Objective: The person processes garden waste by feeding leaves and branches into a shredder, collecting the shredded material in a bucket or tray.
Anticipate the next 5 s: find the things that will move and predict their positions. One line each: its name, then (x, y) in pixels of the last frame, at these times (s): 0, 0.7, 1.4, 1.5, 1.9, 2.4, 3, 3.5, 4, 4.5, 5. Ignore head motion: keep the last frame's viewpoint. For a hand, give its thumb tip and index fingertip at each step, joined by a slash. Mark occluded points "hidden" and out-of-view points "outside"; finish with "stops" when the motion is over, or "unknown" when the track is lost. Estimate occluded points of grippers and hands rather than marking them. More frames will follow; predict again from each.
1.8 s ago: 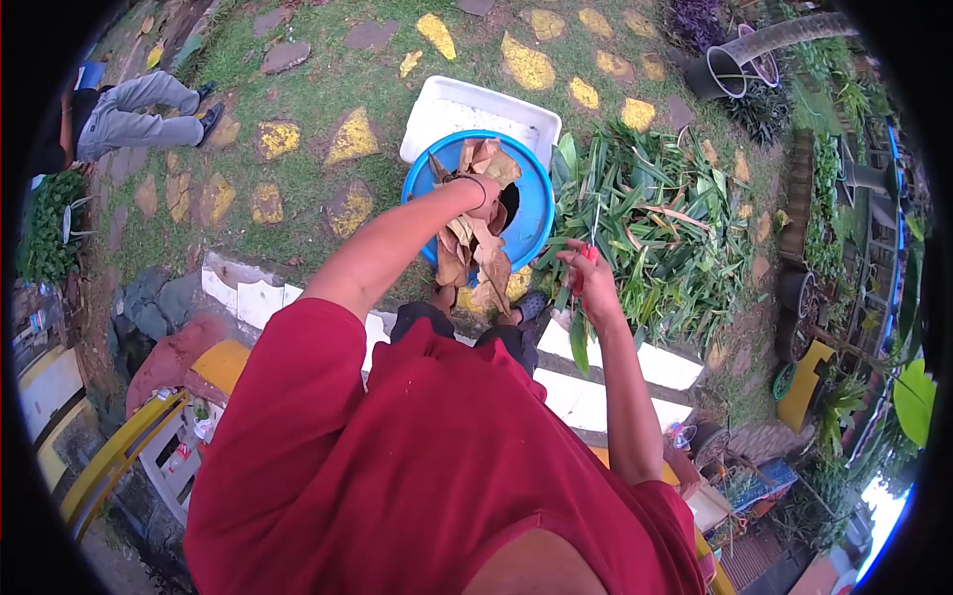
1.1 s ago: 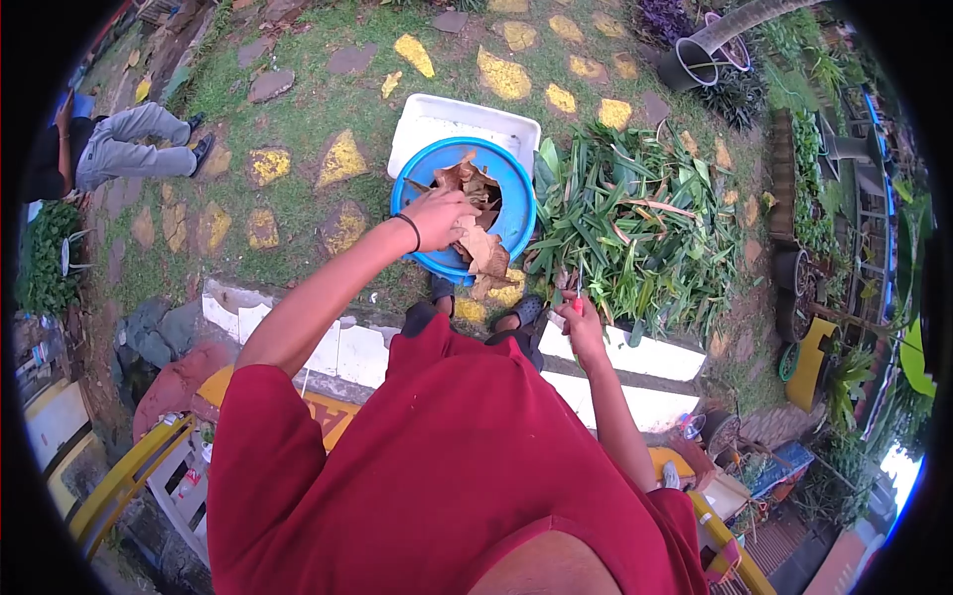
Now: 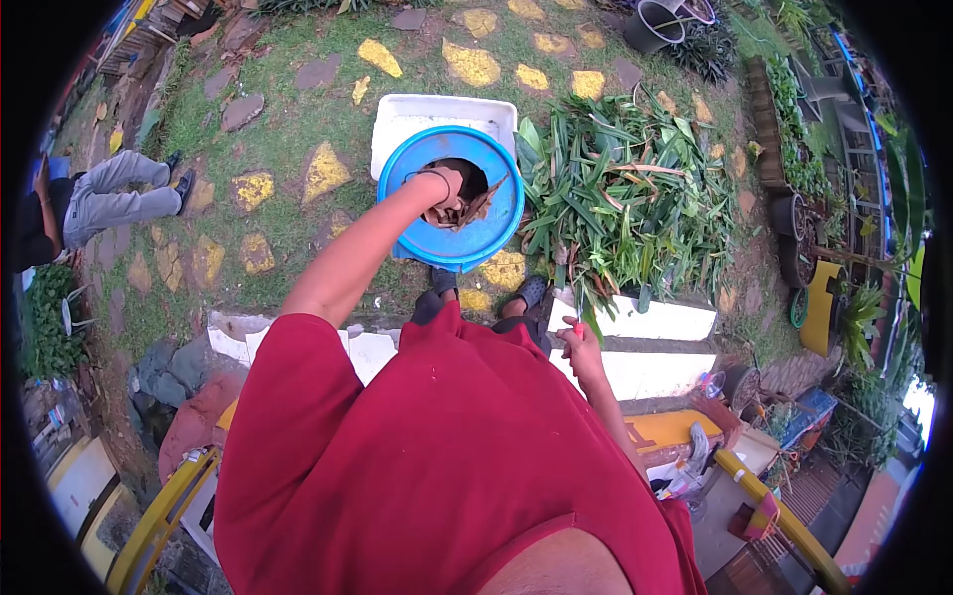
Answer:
red-handled scissors: (578, 326) (588, 316) (590, 336) (592, 333) (599, 324) (591, 325) (601, 325) (600, 337) stops
left hand: (451, 206)/(449, 195) (419, 201)/(424, 183) (437, 162)/(439, 159) (423, 151)/(424, 149) (411, 161)/(414, 151) (440, 192)/(438, 193) (432, 171)/(433, 170) (435, 214)/(431, 208) (447, 186)/(446, 186) (430, 213)/(428, 209) (448, 199)/(441, 194)
right hand: (561, 332)/(564, 321) (572, 325)/(575, 315) (576, 343)/(577, 334) (577, 339)/(578, 330) (583, 330)/(584, 321) (576, 331)/(578, 321) (586, 330)/(588, 323) (583, 342)/(585, 335) (593, 339)/(593, 333) stops

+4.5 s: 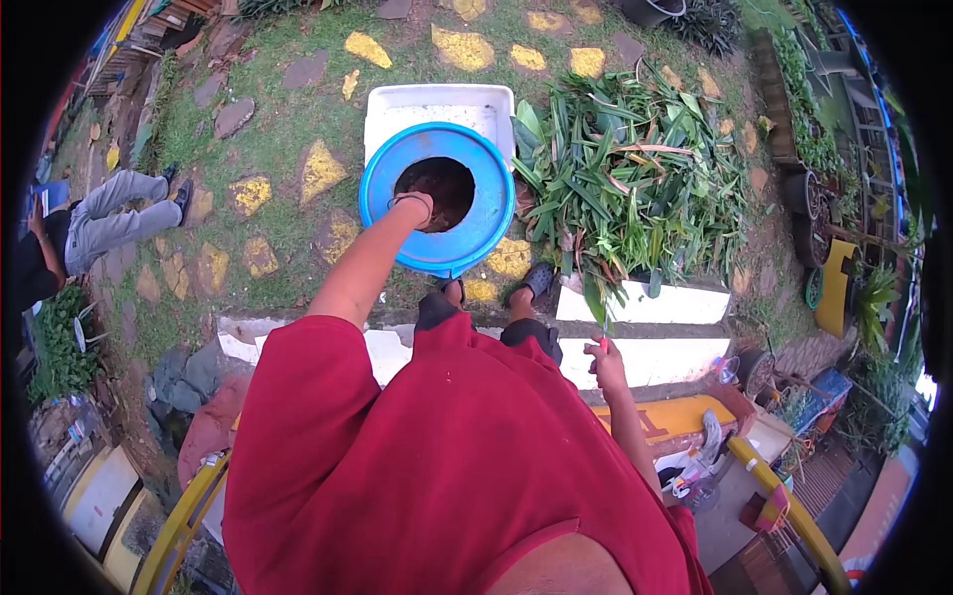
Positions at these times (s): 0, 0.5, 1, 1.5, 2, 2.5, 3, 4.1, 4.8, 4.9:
red-handled scissors: (605, 341) (605, 334) (603, 332) (602, 328) (599, 330) (596, 342) (576, 365) (604, 269) (614, 281) (617, 288)
left hand: (417, 216)/(416, 211) (433, 202)/(425, 197) (439, 189)/(444, 192) (435, 211)/(448, 214) (425, 199)/(433, 197) (380, 175)/(386, 170) (364, 208)/(361, 205) (586, 273)/(581, 271) (543, 295)/(536, 297) (551, 289)/(543, 293)
right hand: (590, 348)/(593, 338) (588, 342)/(593, 333) (586, 341)/(590, 331) (585, 336)/(590, 327) (582, 340)/(589, 331) (585, 351)/(596, 350) (567, 373)/(581, 369) (601, 282)/(610, 276) (610, 288)/(619, 286) (612, 294)/(612, 296)

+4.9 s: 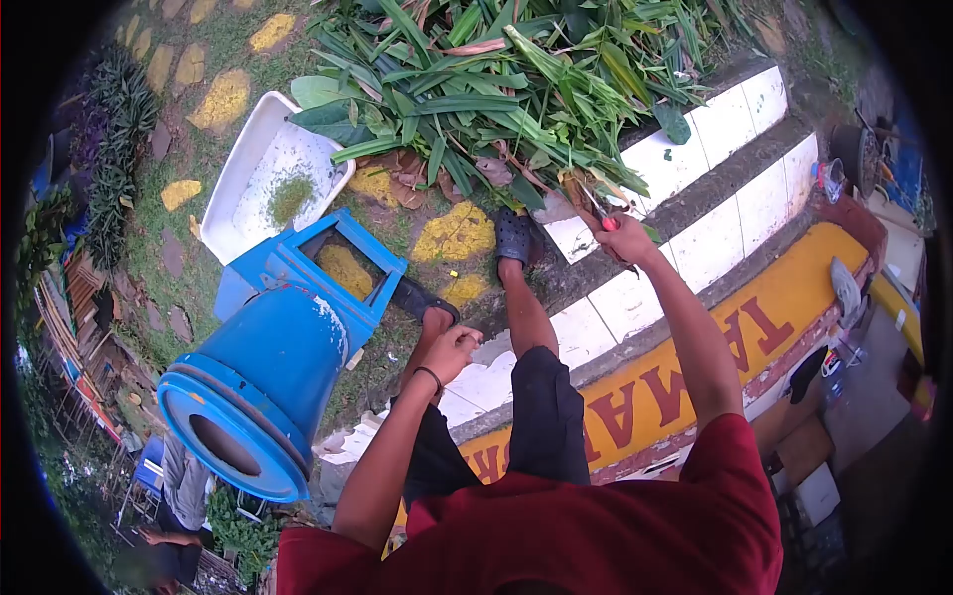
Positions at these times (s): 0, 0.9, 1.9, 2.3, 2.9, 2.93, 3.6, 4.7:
red-handled scissors: (603, 216) outside outside outside (506, 575) (506, 575) (528, 505) (513, 513)
shriveled dark brown leaf: (585, 204) outside outside outside (221, 532) (224, 535) hidden hidden
long thin dry stalk: (521, 167) (293, 427) outside (322, 158) stops
left hand: (476, 334)/(478, 335) (470, 555)/(503, 480) outside outside/(168, 586) (224, 523)/(191, 499) (222, 524)/(191, 500) (294, 507)/(306, 504) (323, 489)/(339, 488)
right hand: (598, 237)/(604, 233) outside/(506, 571) outside outside/(458, 587) (483, 577)/(493, 559) (483, 577)/(495, 558) (506, 515)/(532, 494) (493, 528)/(528, 498)

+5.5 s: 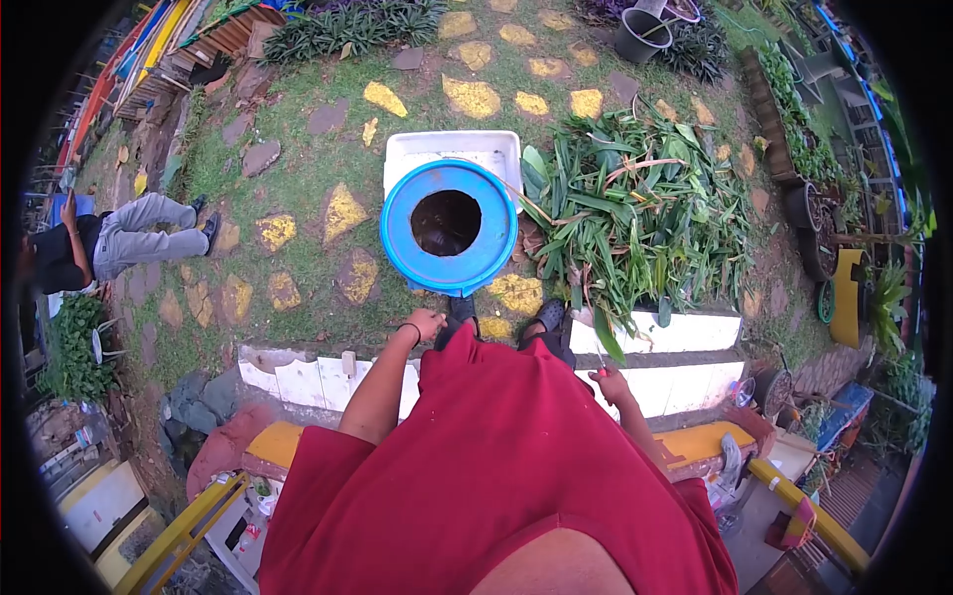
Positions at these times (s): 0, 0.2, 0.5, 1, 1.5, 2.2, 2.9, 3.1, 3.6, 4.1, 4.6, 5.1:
red-handled scissors: (603, 369) (607, 360) (599, 350) (586, 343) (549, 320) (541, 322) (563, 332) (597, 328) (574, 291) (569, 293) (568, 288) (606, 266)
bunch of brown leaves with a green leaf: hidden hidden hidden (520, 243) (520, 243) (525, 240) (577, 274) (565, 284) (542, 302) (537, 301) (537, 312) (553, 305)
left hand: (443, 314)/(444, 325) (448, 321)/(448, 332) (431, 329)/(431, 339) (461, 330)/(457, 346) (542, 276)/(533, 277) (534, 252)/(533, 241) (576, 270)/(575, 271) (567, 276)/(564, 276) (542, 301)/(534, 298) (535, 303)/(528, 300) (535, 309)/(529, 305) (551, 298)/(547, 296)
right hand: (589, 374)/(602, 372) (593, 366)/(605, 365) (586, 354)/(599, 350) (576, 345)/(587, 349) (542, 314)/(539, 316) (536, 317)/(531, 320) (558, 324)/(553, 327) (590, 325)/(587, 326) (564, 286)/(563, 292) (562, 291)/(560, 297) (556, 282)/(560, 289) (601, 268)/(607, 278)

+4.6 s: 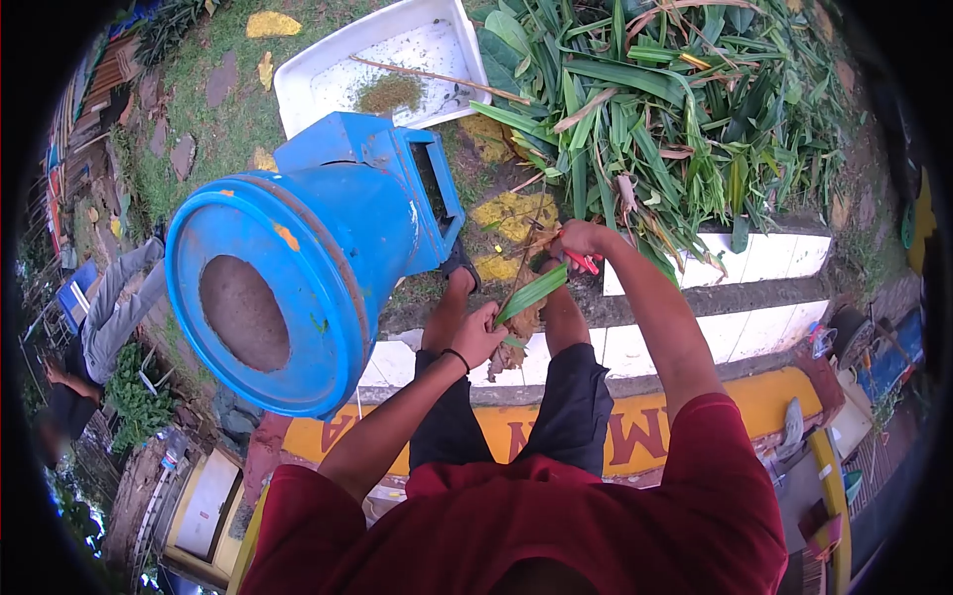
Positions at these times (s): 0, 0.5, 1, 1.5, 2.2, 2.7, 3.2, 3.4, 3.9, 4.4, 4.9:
red-handled scissors: (575, 257) (641, 244) (655, 361) (584, 453) (574, 486) (573, 485) (575, 485) (588, 467) (571, 474) (573, 483) (558, 501)
bunch of brown leaves with a green leaf: (521, 309) (527, 342) (330, 500) (211, 377) hidden hidden hidden hidden hidden hidden hidden
left hand: (506, 328)/(494, 323) (504, 368)/(494, 364) outside (162, 458)/(156, 434) (186, 392)/(177, 359) (234, 392)/(268, 385) (242, 400)/(265, 380) (240, 400)/(264, 380) (244, 398)/(268, 374) (247, 393)/(271, 370) (248, 393)/(273, 364)
right hand: (551, 251)/(562, 257) (627, 259)/(642, 264) (637, 387)/(660, 374) (563, 470)/(594, 452) (545, 499)/(579, 480) (544, 496)/(581, 478) (543, 497)/(579, 478) (560, 478)/(591, 458) (541, 486)/(574, 470) (543, 495)/(578, 476) (530, 496)/(553, 485)

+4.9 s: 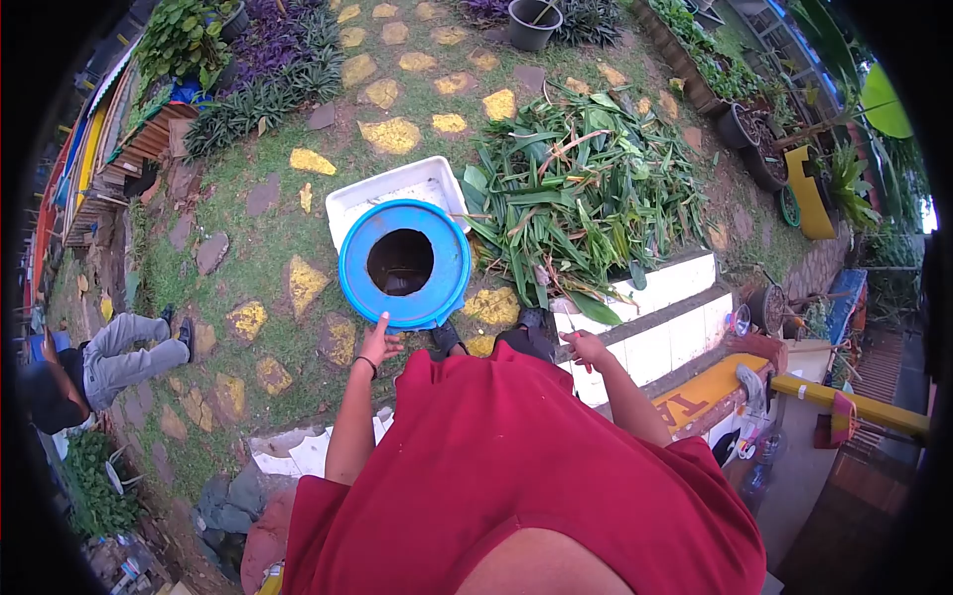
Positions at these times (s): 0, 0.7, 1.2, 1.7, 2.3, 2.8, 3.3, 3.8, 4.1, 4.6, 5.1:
red-handled scissors: (575, 342) (560, 325) (530, 262) (502, 225) (555, 215) (550, 219) (550, 218) (546, 230) (543, 237) (566, 258) (565, 242)
large dry beige leaf: hidden hidden hidden hidden (484, 189) (491, 202) (480, 204) (486, 200) (502, 191) (521, 141) (390, 211)
bunch of long green leaves: (514, 190) (514, 190) (514, 190) (514, 200) (558, 183) (558, 195) (556, 198) (554, 194) (540, 184) stops
left hand: (384, 311)/(381, 325) (404, 333)/(418, 347) (495, 331)/(499, 339) (480, 341)/(483, 347) (501, 318)/(498, 321) (504, 217)/(498, 210) (495, 214)/(470, 208) (495, 217)/(487, 219) (512, 222)/(504, 223) (540, 172)/(544, 174) (407, 252)/(395, 251)
right hand: (559, 334)/(569, 342) (555, 314)/(543, 322) (526, 267)/(535, 273) (500, 225)/(503, 231) (552, 219)/(553, 214) (549, 219)/(547, 217) (547, 219)/(546, 217) (544, 220)/(542, 219) (544, 241)/(546, 241) (564, 263)/(566, 263) (563, 249)/(565, 244)

